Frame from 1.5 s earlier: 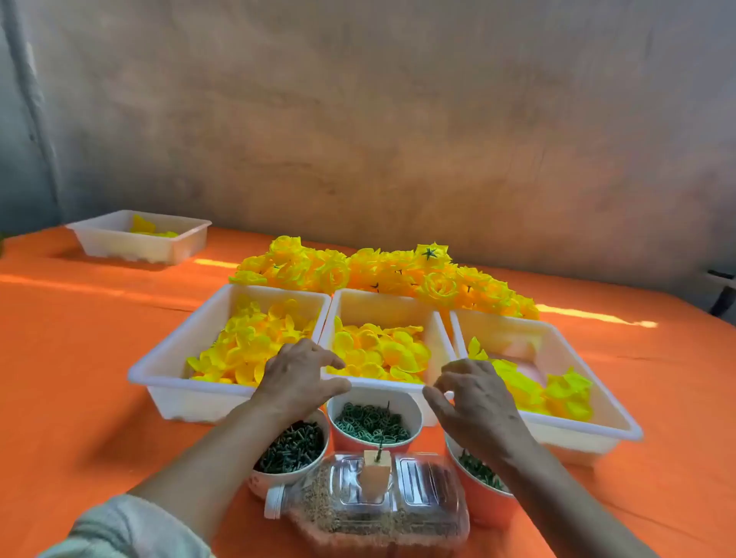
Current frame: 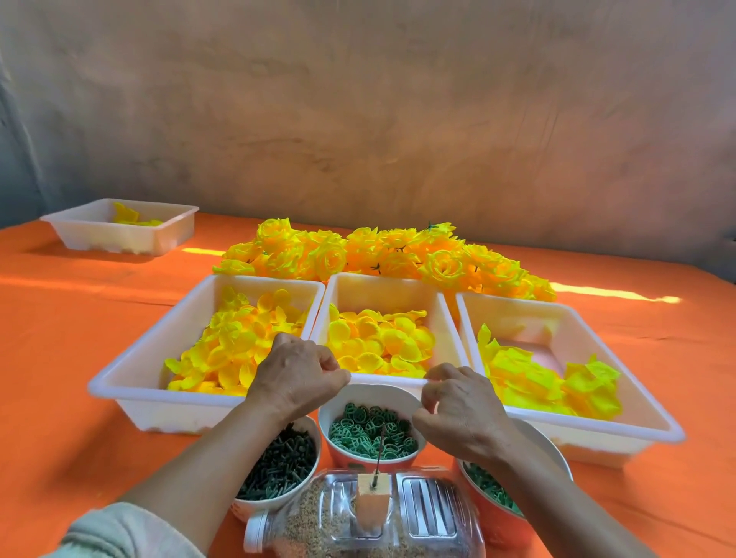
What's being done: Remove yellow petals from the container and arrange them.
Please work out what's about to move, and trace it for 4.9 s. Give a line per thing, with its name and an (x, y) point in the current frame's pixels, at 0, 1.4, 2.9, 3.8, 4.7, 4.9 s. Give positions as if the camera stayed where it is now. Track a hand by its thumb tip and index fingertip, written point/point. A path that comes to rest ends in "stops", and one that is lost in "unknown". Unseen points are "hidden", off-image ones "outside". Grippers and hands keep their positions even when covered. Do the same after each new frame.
white plastic tray of small yellow petals: (219, 351) (219, 351) (219, 351) (203, 357) stops
white plastic tray of rounded yellow petals: (384, 337) (383, 352) (382, 360) (379, 360) stops
white plastic tray of yellow petal strips: (554, 370) (554, 370) (554, 370) (554, 370) (554, 370) (568, 395)
left hand: (343, 372)/(336, 380) (357, 382)/(333, 392) (336, 390)/(336, 393) (297, 353)/(278, 383) (305, 392)/(289, 357) (307, 392)/(290, 356)
right hand: (416, 406)/(422, 416) (446, 390)/(440, 388) (450, 404)/(443, 403) (440, 407)/(434, 421) (444, 399)/(432, 394) (476, 382)/(468, 357)

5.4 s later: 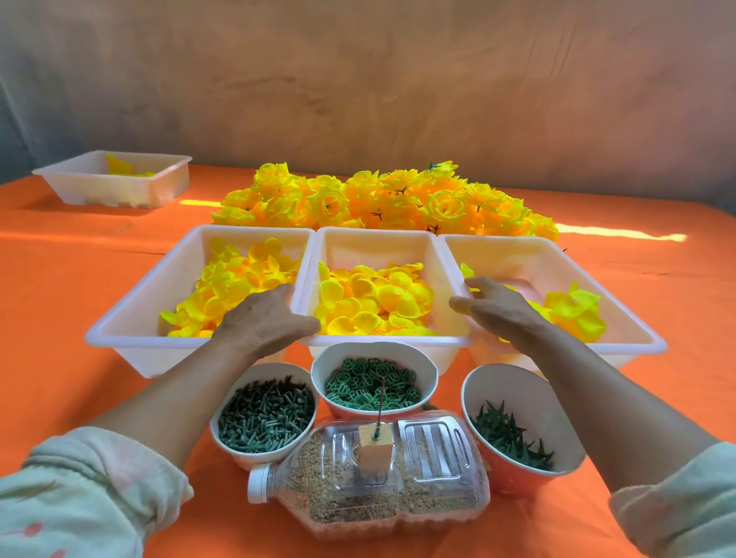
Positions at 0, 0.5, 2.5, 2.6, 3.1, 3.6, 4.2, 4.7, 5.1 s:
white plastic tray of yellow petal strips: (538, 299) (539, 309) (509, 296) stops
small yellow fabric petal stack: hidden hidden hidden hidden (231, 251) (259, 295) (248, 315) (260, 276) (267, 280)
left hand: (313, 323)/(297, 292) (322, 315)/(300, 296) (244, 287)/(250, 280) (240, 277)/(246, 276) (229, 258)/(217, 273) (250, 276)/(236, 292) (231, 263)/(222, 284) (269, 281)/(255, 277) (255, 277)/(251, 287)
right hand: (454, 301)/(461, 281) (464, 313)/(470, 302) unknown

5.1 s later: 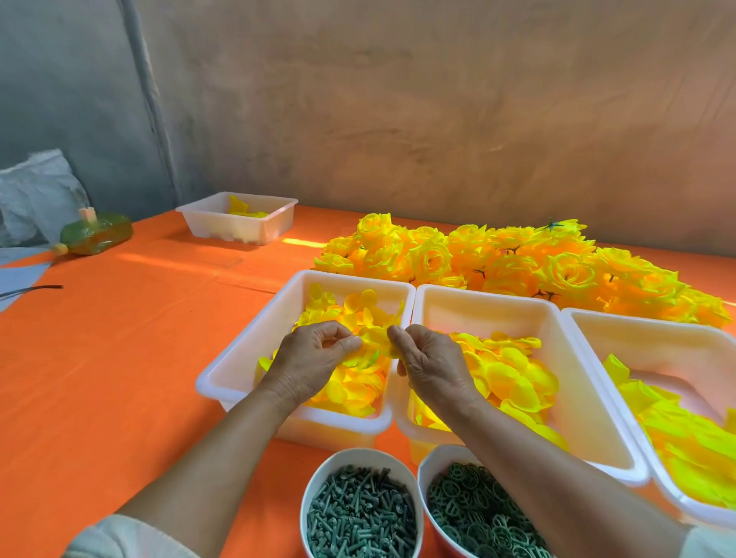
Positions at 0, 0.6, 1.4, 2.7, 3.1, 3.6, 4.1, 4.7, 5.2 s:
small yellow fabric petal stack: (370, 345) (341, 336) (365, 346) (357, 343) (331, 314) (276, 310) (317, 322) hidden hidden
left hand: (359, 340)/(353, 351) (340, 320)/(339, 330) (359, 348)/(352, 357) (355, 332)/(357, 332) (331, 313)/(331, 309) (273, 311)/(285, 314) (307, 311)/(303, 322) (299, 350)/(319, 337) (298, 344)/(303, 326)
right hand: (390, 325)/(395, 360) (376, 328)/(375, 332) (382, 335)/(393, 351) (382, 335)/(376, 362) (385, 336)/(399, 363) (407, 328)/(408, 352) (386, 326)/(391, 348) (383, 338)/(389, 345) (515, 378)/(498, 377)

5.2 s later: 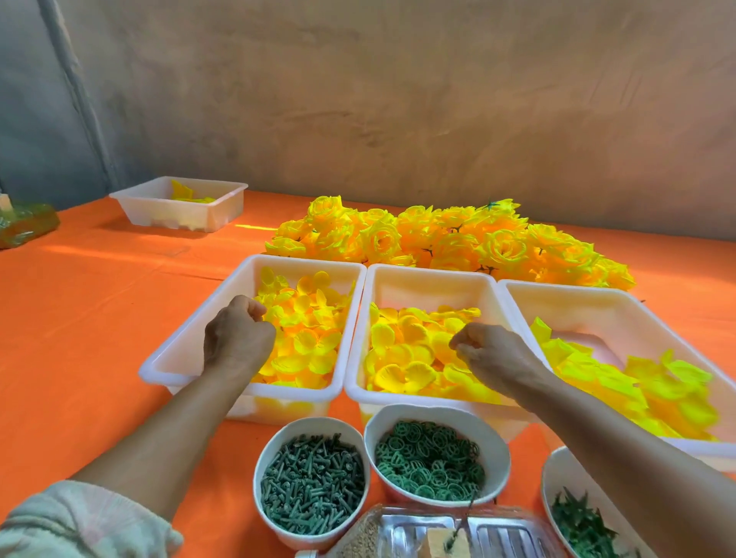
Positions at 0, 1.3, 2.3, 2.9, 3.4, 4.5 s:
rounded yellow fabric petal stack: hidden (443, 348) (450, 360) (452, 362) (419, 319) (459, 356)
left hand: (256, 327)/(262, 310) (422, 321)/(421, 329) (449, 337)/(451, 340) (445, 334)/(448, 338) (392, 304)/(404, 301) (463, 347)/(455, 341)
right hand: (462, 346)/(448, 346) (478, 341)/(459, 334) (449, 338)/(457, 330) (460, 342)/(468, 349) (516, 316)/(510, 318) (458, 343)/(464, 349)

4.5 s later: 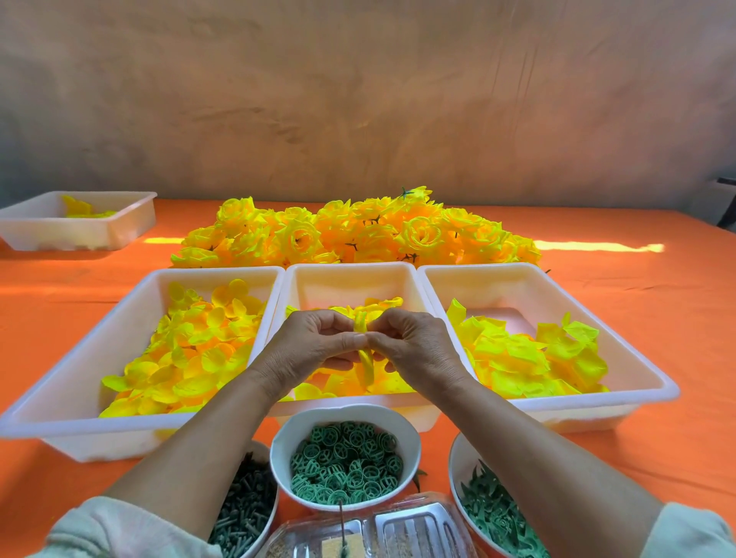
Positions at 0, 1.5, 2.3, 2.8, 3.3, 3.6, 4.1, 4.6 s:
rounded yellow fabric petal stack: (363, 347) (356, 350) (360, 346) (334, 323) (351, 348) (355, 349) (357, 346) (314, 309)
left hand: (366, 338)/(358, 333) (358, 328)/(361, 330) (360, 331)/(361, 328) (325, 307)/(329, 308) (355, 323)/(362, 336) (366, 341)/(367, 337) (363, 332)/(366, 331) (305, 293)/(308, 296)
right hand: (361, 335)/(367, 339) (356, 332)/(368, 325) (373, 327)/(371, 335) (410, 306)/(401, 291) (354, 334)/(367, 325) (362, 338)/(369, 336) (366, 331)/(372, 339) (418, 291)/(417, 303)

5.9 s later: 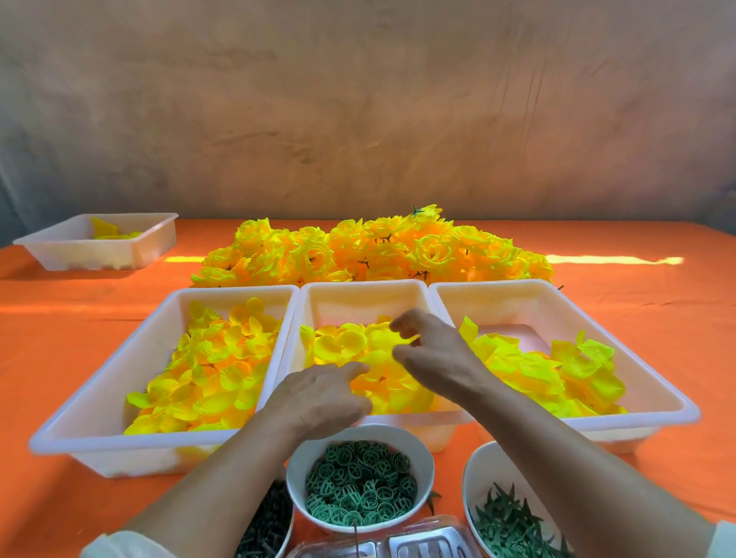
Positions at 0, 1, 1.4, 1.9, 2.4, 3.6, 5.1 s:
white plastic tray of rounded yellow petals: (367, 360) (367, 360) (368, 359) (368, 356) (377, 359) (388, 353) (388, 353)
yellow fabric petal strip: hidden hidden hidden hidden (532, 379) (533, 301) (520, 317)
left hand: (365, 402)/(372, 360) (369, 404)/(375, 393) (369, 403)/(376, 375) (364, 400)/(366, 372) (367, 402)/(369, 400) (532, 320)/(533, 311) (490, 347)/(504, 327)
right hand: (400, 350)/(389, 325) (383, 335)/(391, 324) (405, 306)/(370, 284) (522, 337)/(493, 323) (540, 372)/(526, 365) (568, 303)/(564, 305) (504, 371)/(498, 361)

